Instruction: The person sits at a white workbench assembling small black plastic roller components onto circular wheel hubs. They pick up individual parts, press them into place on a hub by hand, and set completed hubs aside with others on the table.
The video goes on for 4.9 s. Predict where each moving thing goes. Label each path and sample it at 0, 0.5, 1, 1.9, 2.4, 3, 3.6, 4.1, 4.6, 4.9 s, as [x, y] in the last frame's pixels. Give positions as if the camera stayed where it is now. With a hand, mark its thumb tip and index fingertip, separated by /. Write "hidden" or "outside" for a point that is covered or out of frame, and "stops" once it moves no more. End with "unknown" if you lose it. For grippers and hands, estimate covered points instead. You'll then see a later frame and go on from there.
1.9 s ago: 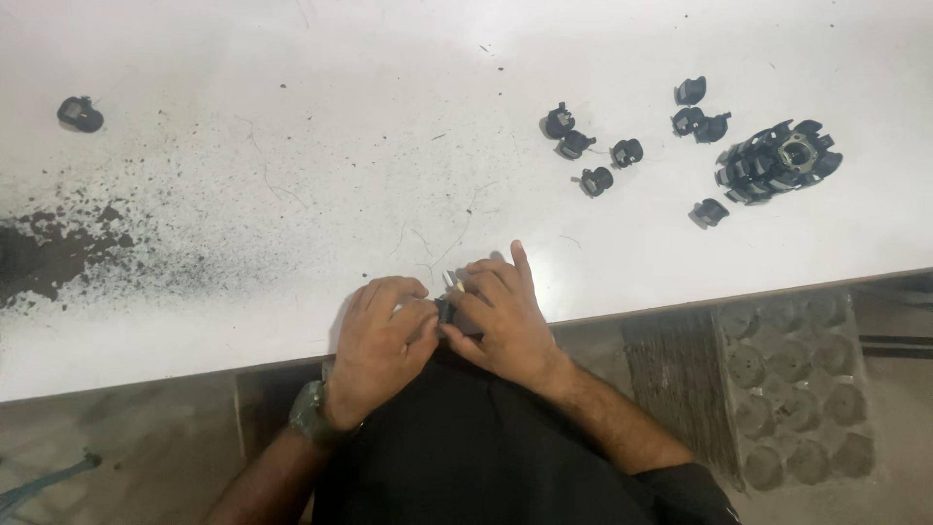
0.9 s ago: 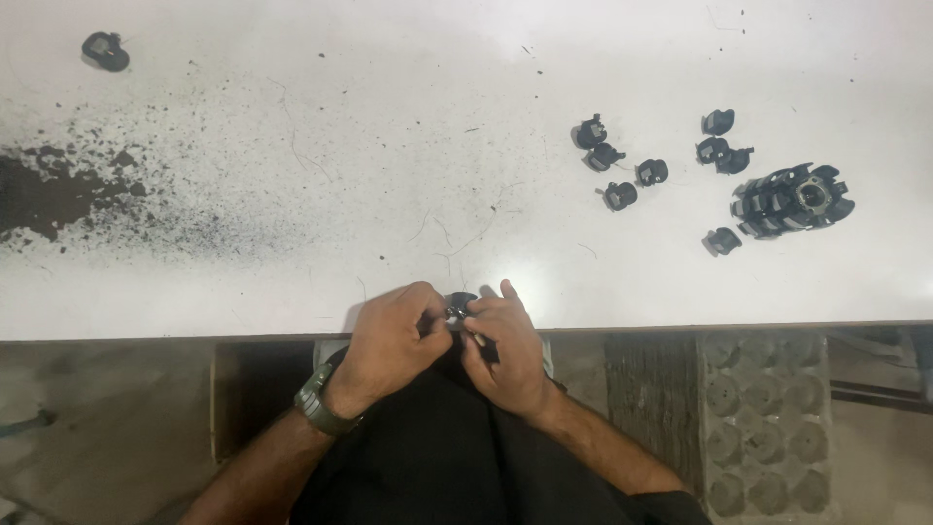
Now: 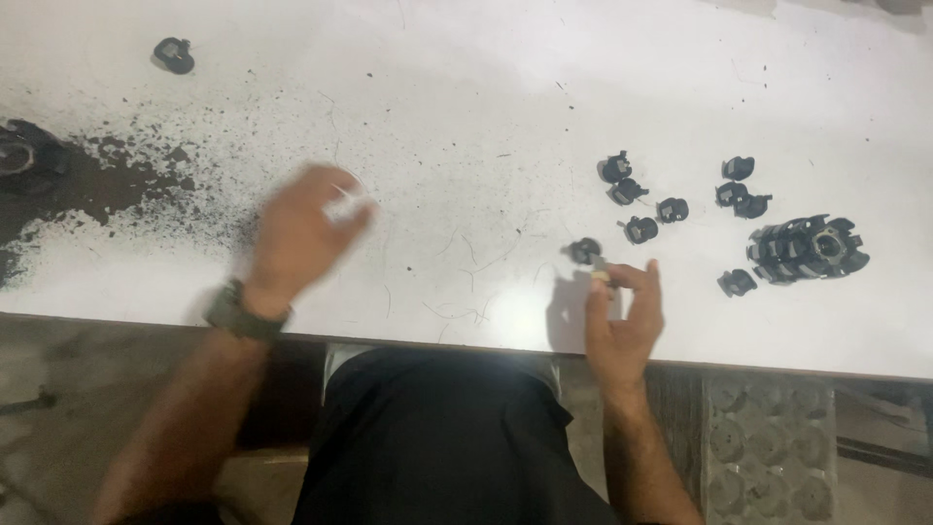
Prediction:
small black plastic roller part: [585, 251] [630, 212] stops
small black plastic roller part: [173, 55] [238, 72] [471, 300] [469, 307] [467, 306] [468, 307] [469, 307] [474, 303] [468, 307] [463, 317]
small scraper blade with taped grip: [599, 271] [573, 284] [497, 280] [493, 342] [490, 348] [490, 347] [485, 352] [509, 283] [495, 287] [485, 288]
left hand: [369, 199]/[354, 182] [264, 98]/[254, 69] [477, 321]/[464, 277] [458, 324]/[454, 318] [456, 328]/[454, 323] [453, 318]/[452, 310] [454, 320]/[457, 313] [455, 305]/[452, 287] [453, 321]/[454, 313] [447, 316]/[447, 308]
right hand: [593, 285]/[600, 276] [571, 301]/[569, 292] [472, 330]/[489, 290] [483, 340]/[492, 324] [476, 339]/[481, 326] [476, 341]/[480, 332] [475, 337]/[477, 334] [487, 327]/[492, 301] [468, 330]/[482, 300] [465, 337]/[474, 304]

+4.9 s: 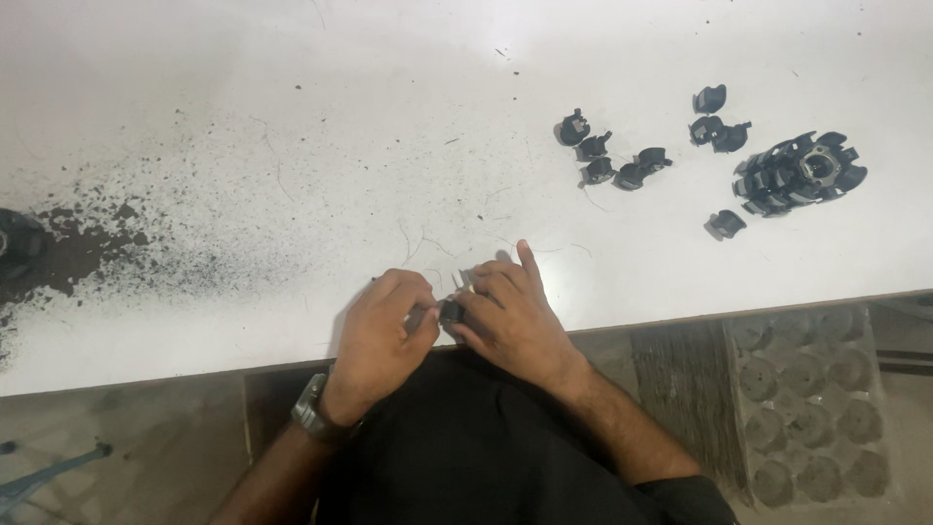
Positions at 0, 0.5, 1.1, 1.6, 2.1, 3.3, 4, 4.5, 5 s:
small black plastic roller part: [450, 312] [450, 308] [448, 310] [450, 311] [503, 266] [572, 110] stops
small scraper blade with taped grip: [466, 279] [477, 280] [479, 344] [482, 348] [486, 241] [657, 156] [368, 419] [493, 256] [412, 349]
left hand: [431, 315]/[428, 307] [435, 316]/[428, 311] [436, 323]/[427, 322] [441, 323]/[435, 324] [422, 315]/[419, 305] [368, 172]/[370, 157] [318, 414]/[333, 374] [377, 193]/[355, 144] [246, 410]/[231, 379]
right hand: [457, 331]/[458, 297] [464, 325]/[466, 292] [464, 340]/[464, 326] [468, 339]/[467, 328] [516, 284]/[516, 271] [662, 165]/[670, 152] [378, 416]/[383, 410] [491, 258]/[485, 268] [417, 348]/[418, 340]

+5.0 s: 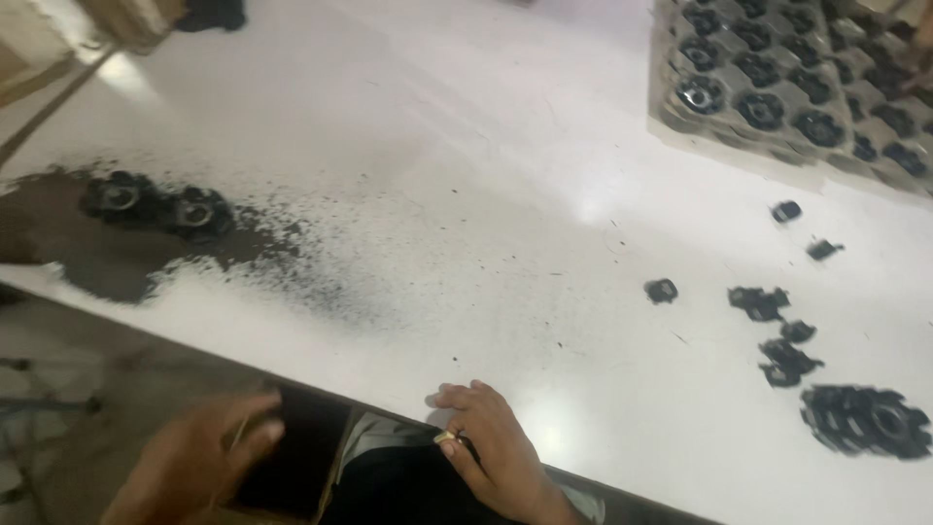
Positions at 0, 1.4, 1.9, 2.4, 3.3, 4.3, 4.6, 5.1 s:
small scraper blade with taped grip: [448, 435] [563, 406] [571, 402] [562, 399] [523, 423] [519, 455] [520, 453] [519, 447]
round black spoked hub: [195, 214] [474, 326] [470, 325] [465, 323] [483, 417] stops
round black spoked hub: [120, 198] [386, 318] [386, 324] stops
left hand: [275, 425]/[274, 391] [458, 390]/[485, 335] [490, 450]/[517, 404] [490, 350]/[455, 289] [461, 444]/[441, 418] [486, 419]/[488, 403] [486, 419]/[489, 402] [492, 419]/[489, 411]
right hand: [452, 436]/[456, 429] [566, 413]/[555, 405] [572, 413]/[565, 403] [564, 413]/[554, 403] [518, 424]/[534, 415] [507, 440]/[516, 428] stops

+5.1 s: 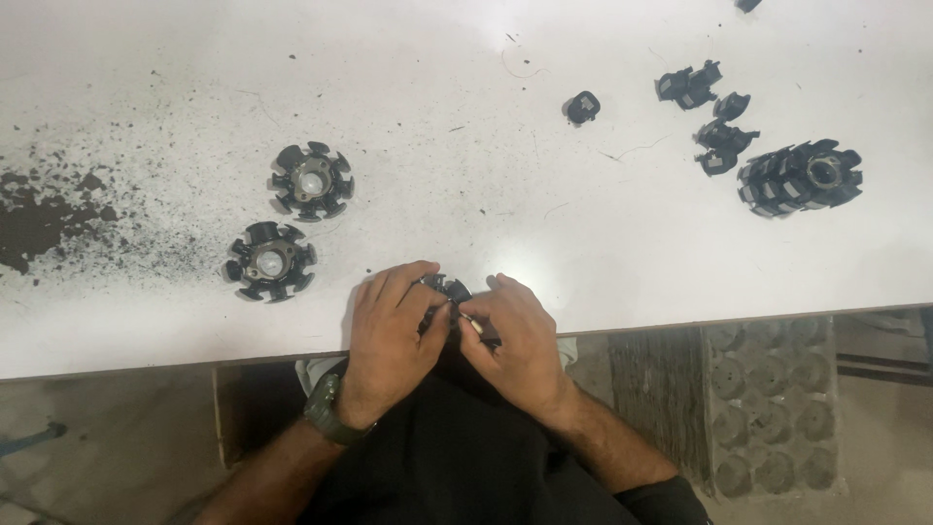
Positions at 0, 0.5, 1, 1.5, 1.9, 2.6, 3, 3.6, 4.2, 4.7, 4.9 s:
small scraper blade with taped grip: [478, 327] [481, 331] [496, 317] [484, 318] [478, 316] [470, 329] [469, 330] [480, 337] [470, 336] [470, 327] [471, 325]
left hand: [444, 309]/[438, 303] [441, 310]/[435, 306] [417, 293]/[409, 270] [422, 288]/[418, 275] [421, 298]/[419, 281] [418, 295]/[416, 287] [418, 300]/[416, 291] [427, 312]/[424, 299] [423, 317]/[419, 307] [411, 315]/[402, 292] [433, 310]/[424, 291]
right hand: [462, 322]/[467, 308] [466, 321]/[469, 311] [479, 312]/[486, 304] [466, 308]/[471, 299] [460, 305]/[464, 298] [450, 322]/[453, 309] [449, 321]/[453, 310] [459, 323]/[467, 318] [453, 327]/[457, 319] [453, 315]/[457, 307] [455, 316]/[462, 308]

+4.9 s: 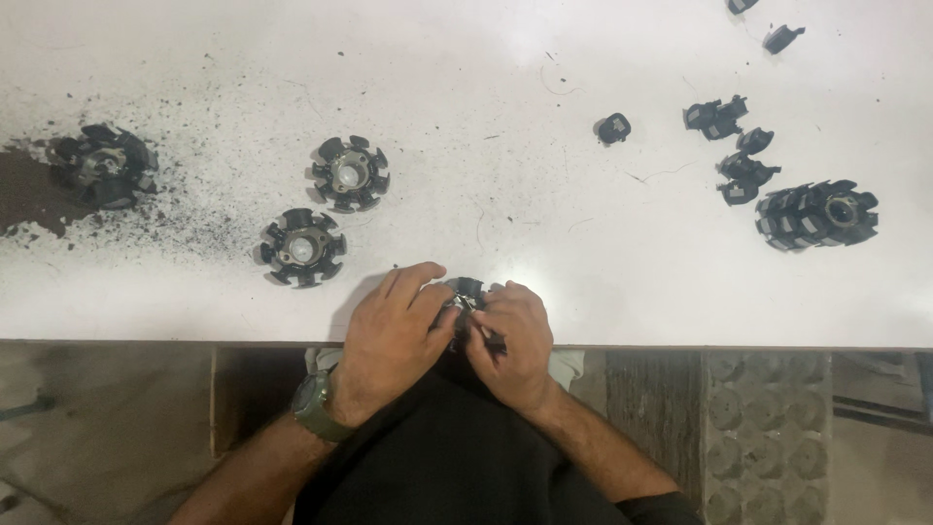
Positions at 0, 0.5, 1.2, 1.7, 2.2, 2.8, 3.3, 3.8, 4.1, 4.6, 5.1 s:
small scraper blade with taped grip: [485, 330] [477, 333] [533, 304] [521, 289] [486, 313] [488, 322] stops
round black spoked hub: [461, 311] [459, 310] [503, 293] [598, 219] stops
round black spoked hub: [302, 246] [302, 246] [302, 246] [433, 298] [441, 302] stops
left hand: [450, 312]/[444, 292] [443, 310]/[439, 297] [339, 267]/[287, 232] [434, 339]/[445, 248] [423, 304]/[411, 305] [447, 302]/[444, 282] [444, 307]/[441, 292] [446, 308]/[440, 297] [449, 299]/[442, 294] stops
right hand: [470, 319]/[479, 312] [466, 325]/[474, 317] [513, 293]/[522, 285] [524, 297]/[535, 287] [472, 306]/[478, 294] [471, 313]/[478, 299] stops

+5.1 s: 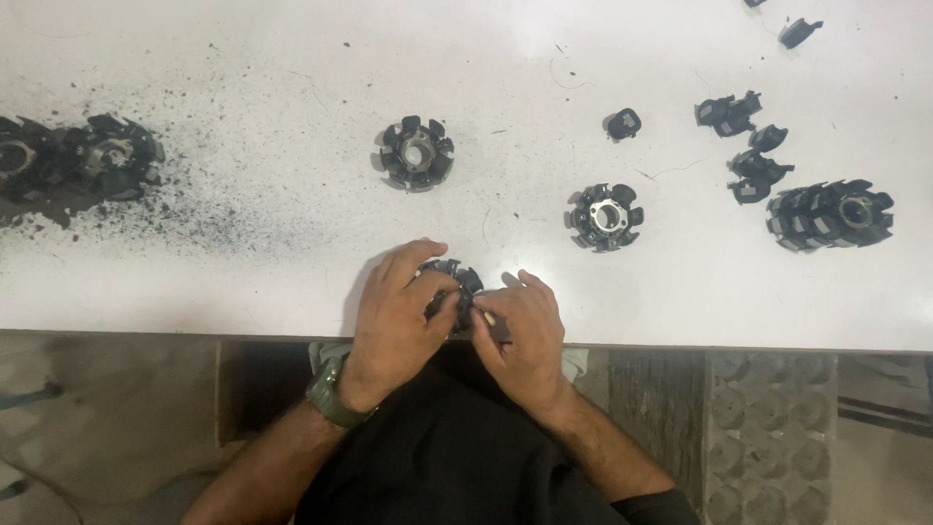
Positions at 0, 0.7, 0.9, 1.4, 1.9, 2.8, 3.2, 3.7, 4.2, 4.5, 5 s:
left hand: [452, 299]/[448, 286] [451, 297]/[443, 291] [448, 299]/[441, 296] [453, 305]/[446, 298] [445, 299]/[440, 294] [430, 287]/[418, 281] [440, 288]/[434, 274] [434, 285]/[430, 270] [428, 301]/[434, 280] [435, 293]/[435, 276] [434, 295]/[432, 282]

